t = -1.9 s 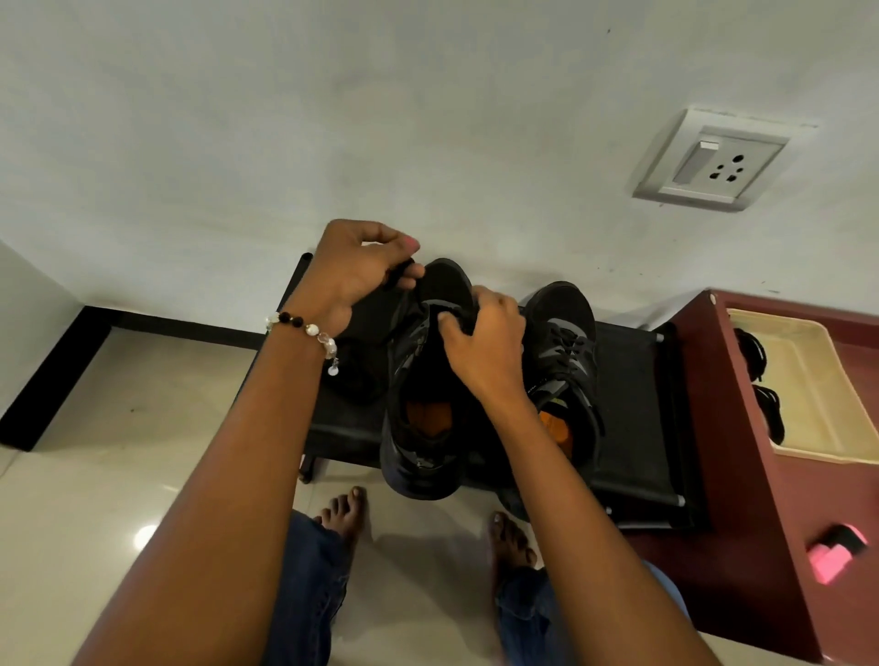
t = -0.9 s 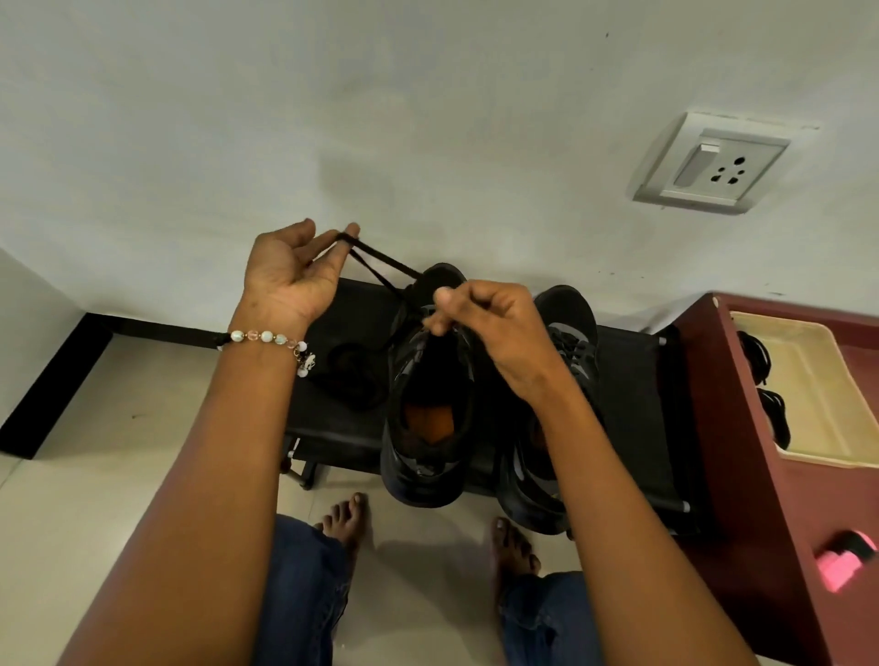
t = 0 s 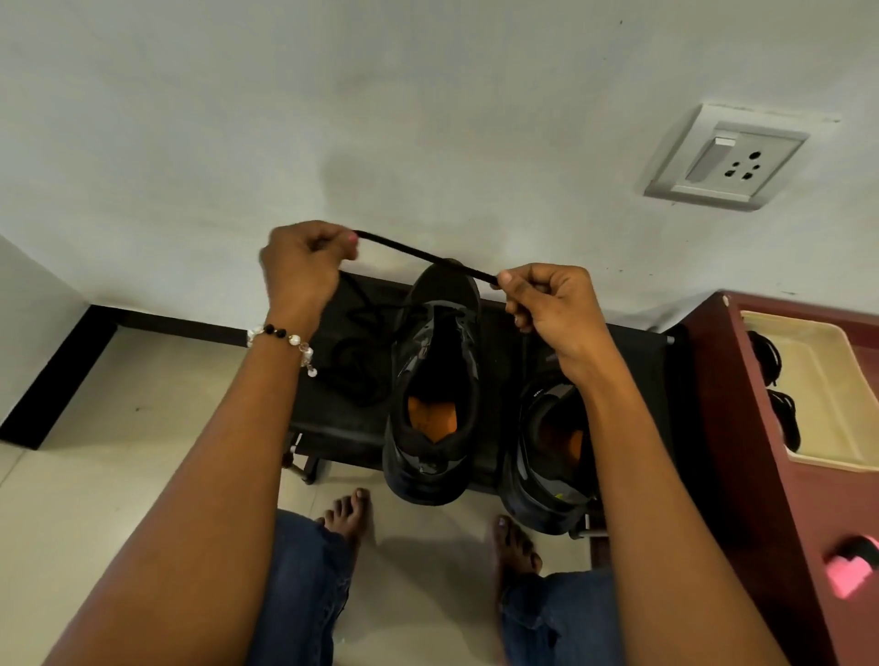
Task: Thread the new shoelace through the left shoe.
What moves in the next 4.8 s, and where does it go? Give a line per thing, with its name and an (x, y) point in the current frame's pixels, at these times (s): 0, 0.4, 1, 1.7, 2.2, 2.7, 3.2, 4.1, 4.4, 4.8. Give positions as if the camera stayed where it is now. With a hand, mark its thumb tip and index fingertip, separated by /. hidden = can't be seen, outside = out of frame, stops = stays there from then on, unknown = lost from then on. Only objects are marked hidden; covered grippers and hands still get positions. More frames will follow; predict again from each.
black shoelace: (419, 254) (456, 303) (457, 312) (457, 326) (457, 326) (460, 322) (462, 314) (471, 323) (510, 285) (478, 322)
left hand: (357, 236)/(361, 238) (434, 281)/(429, 245) (453, 304)/(452, 304) (449, 315)/(449, 315) (451, 315)/(451, 314) (451, 318)/(451, 318) (453, 310)/(452, 315) (455, 337)/(386, 331) stops
right hand: (502, 274)/(494, 284) (477, 297)/(478, 287) (449, 324)/(468, 318) (456, 333)/(461, 335) (456, 334)/(458, 336) (462, 327)/(457, 337) (468, 314)/(465, 328) (482, 325)/(479, 315) (551, 267)/(544, 259) (479, 327)/(482, 318)

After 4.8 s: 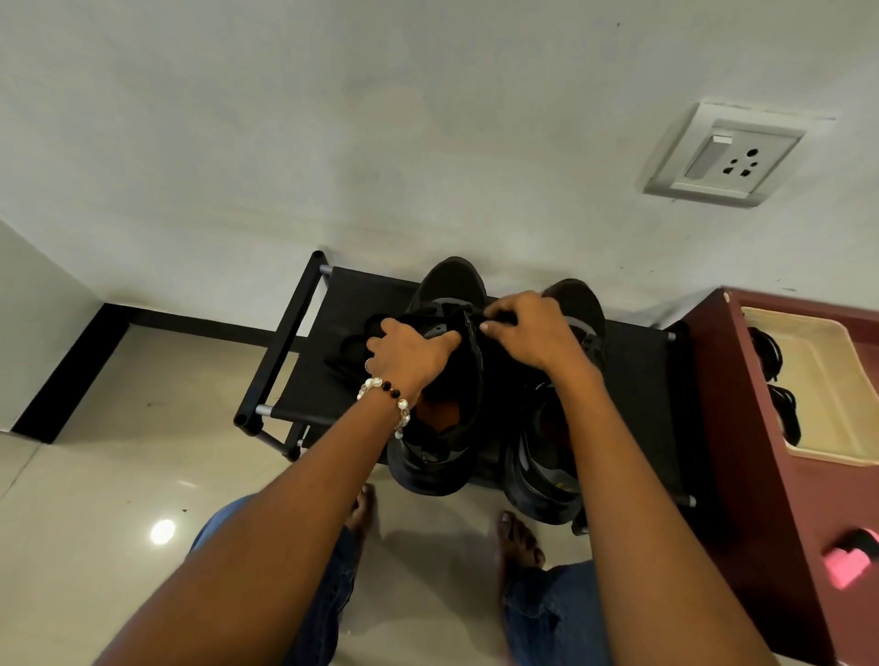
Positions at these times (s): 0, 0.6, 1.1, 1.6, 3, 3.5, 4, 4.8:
black shoelace: (481, 317) (537, 296) (541, 270) (483, 318) (511, 304) (454, 318) (435, 320) (435, 320)
left hand: (457, 331)/(395, 328) (456, 331)/(398, 330) (454, 329)/(399, 329) (451, 322)/(416, 334) (392, 297)/(393, 311) (452, 349)/(433, 325) (434, 331)/(428, 312) (428, 318)/(429, 314)
right hand: (482, 322)/(485, 313) (533, 251)/(528, 261) (581, 254)/(571, 253) (479, 317)/(478, 317) (556, 281)/(548, 254) (457, 309)/(459, 311) (440, 320)/(438, 325) (432, 323)/(434, 319)

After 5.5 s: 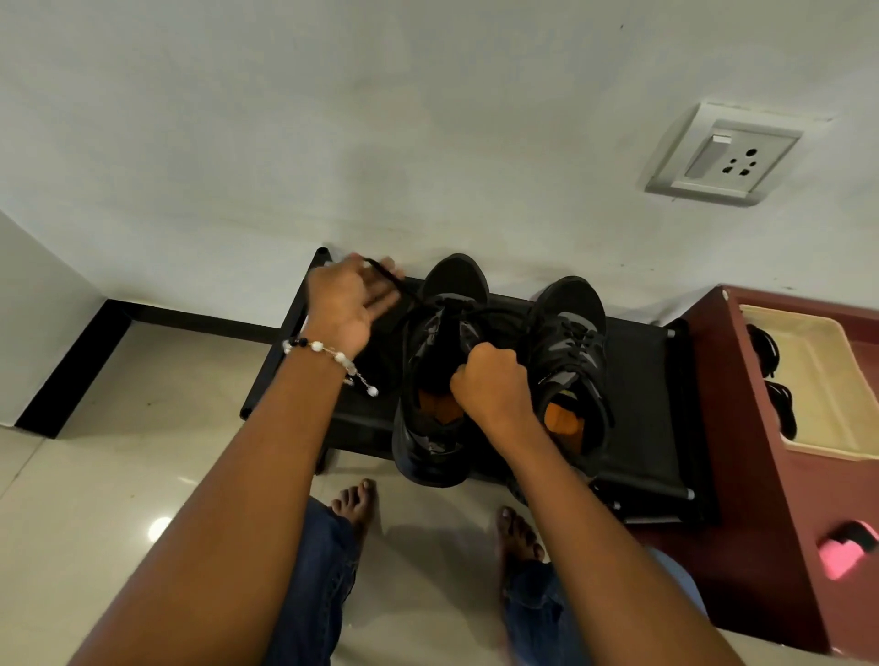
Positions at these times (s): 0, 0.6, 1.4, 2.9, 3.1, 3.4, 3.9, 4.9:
black shoelace: (394, 282) (425, 318) (373, 298) (426, 316) (389, 320) (374, 310) (429, 317) (426, 319)
left hand: (356, 262)/(372, 258) (421, 317)/(420, 319) (371, 241)/(374, 262) (423, 308)/(412, 331) (384, 309)/(392, 301) (374, 272)/(369, 280) (430, 309)/(417, 324) (426, 310)/(415, 318)
right hand: (467, 365)/(476, 379) (467, 363)/(474, 371) (472, 363)/(473, 373) (477, 363)/(476, 371) (478, 362)/(476, 367) stops

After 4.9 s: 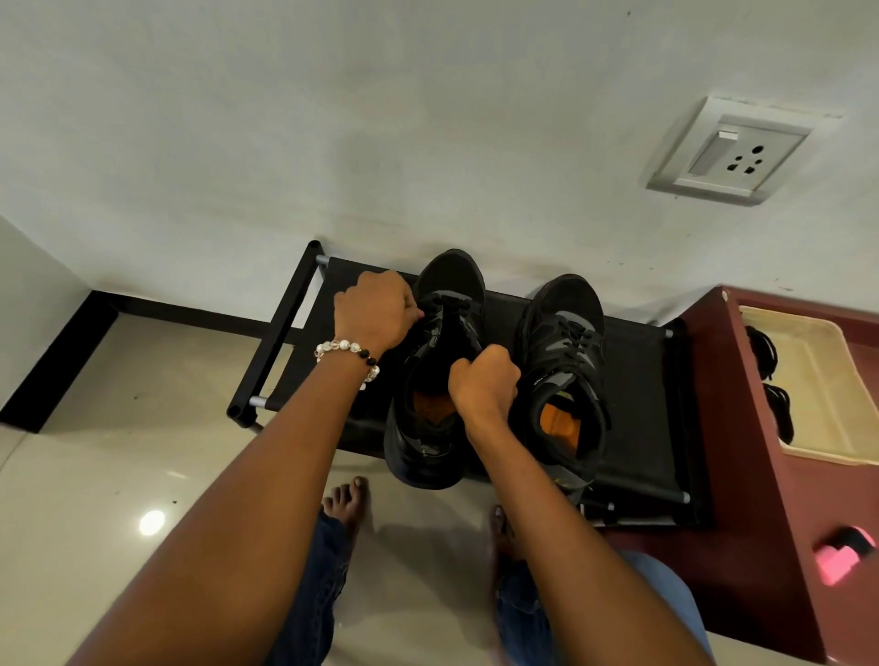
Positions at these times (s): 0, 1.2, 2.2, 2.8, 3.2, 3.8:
black shoelace: (420, 316) (383, 249) (408, 252) (474, 283) (469, 293) (461, 326)
left hand: (421, 307)/(409, 314) (347, 217)/(351, 206) (334, 228)/(338, 244) (469, 287)/(478, 264) (468, 293)/(473, 279) (455, 311)/(456, 312)
right hand: (470, 358)/(473, 360) (429, 315)/(427, 325) (514, 279)/(503, 291) (482, 284)/(474, 279) (471, 282)/(478, 284) (466, 334)/(474, 337)

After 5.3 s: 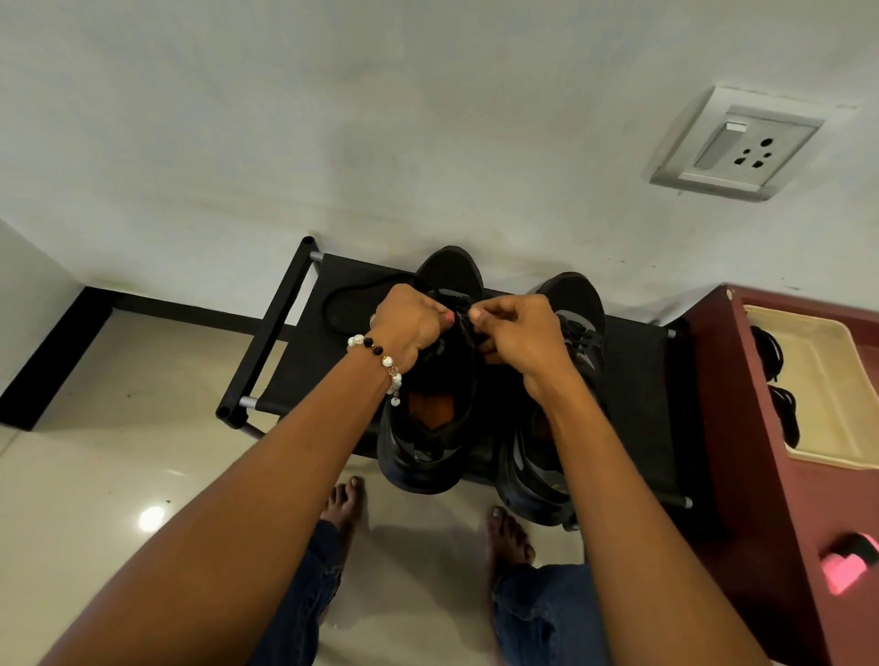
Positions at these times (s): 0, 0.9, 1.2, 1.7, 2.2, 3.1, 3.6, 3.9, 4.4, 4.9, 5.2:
black shoelace: (461, 316) (495, 315) (476, 312) (505, 297) (548, 274) (547, 274) (493, 316) (521, 296) (486, 320) (492, 312) (526, 304)
left hand: (454, 318)/(455, 316) (462, 341)/(409, 327) (450, 350)/(394, 322) (453, 351)/(392, 330) (451, 351)/(393, 331) (445, 349)/(393, 329) (440, 343)/(393, 316) (434, 346)/(395, 312) (423, 339)/(403, 307) (421, 339)/(406, 305) (432, 345)/(403, 315)
right hand: (473, 311)/(468, 313) (546, 275)/(535, 274) (486, 308)/(487, 317) (489, 290)/(492, 291) (597, 252)/(600, 251) (596, 254)/(587, 256) (476, 320)/(485, 333) (510, 302)/(503, 316) (472, 326)/(490, 339) (486, 322)/(501, 337) (503, 311)/(509, 306)

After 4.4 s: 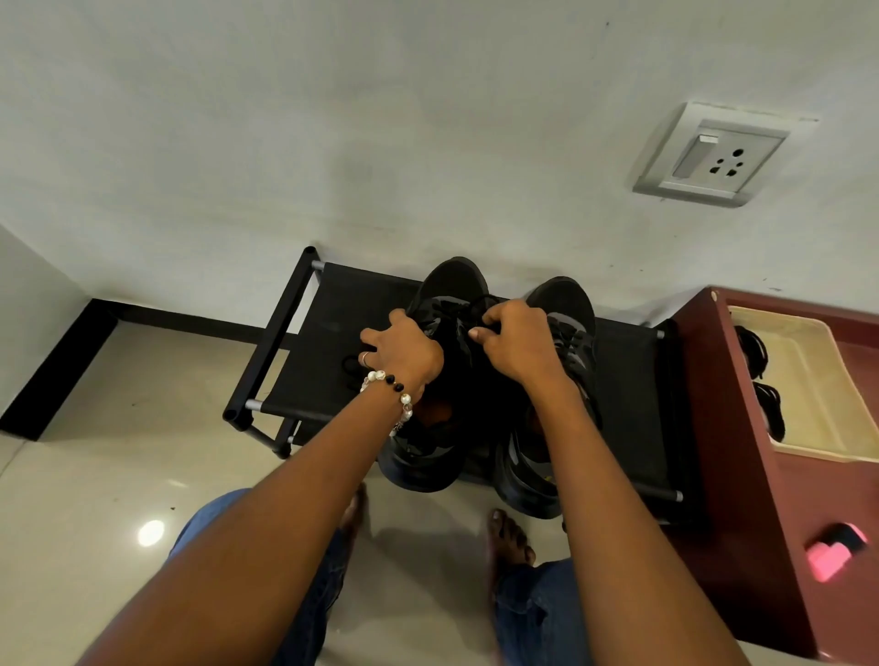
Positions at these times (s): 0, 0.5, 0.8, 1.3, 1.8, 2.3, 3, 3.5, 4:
black shoelace: (481, 323) (486, 315) (518, 306) (526, 292) (489, 298) (492, 280) (426, 254) (461, 271) (444, 294)
left hand: (421, 342)/(401, 312) (419, 342)/(404, 310) (430, 348)/(402, 320) (441, 279)/(440, 270) (471, 286)/(470, 271) (444, 273)/(447, 256) (393, 236)/(367, 207) (415, 259)/(415, 252) (445, 285)/(438, 278)
right hand: (468, 329)/(485, 341) (481, 325)/(495, 339) (497, 314)/(503, 309) (514, 296)/(516, 291) (498, 310)/(504, 281) (525, 282)/(529, 273) (504, 290)/(515, 261) (500, 290)/(501, 281) (441, 302)/(444, 290)

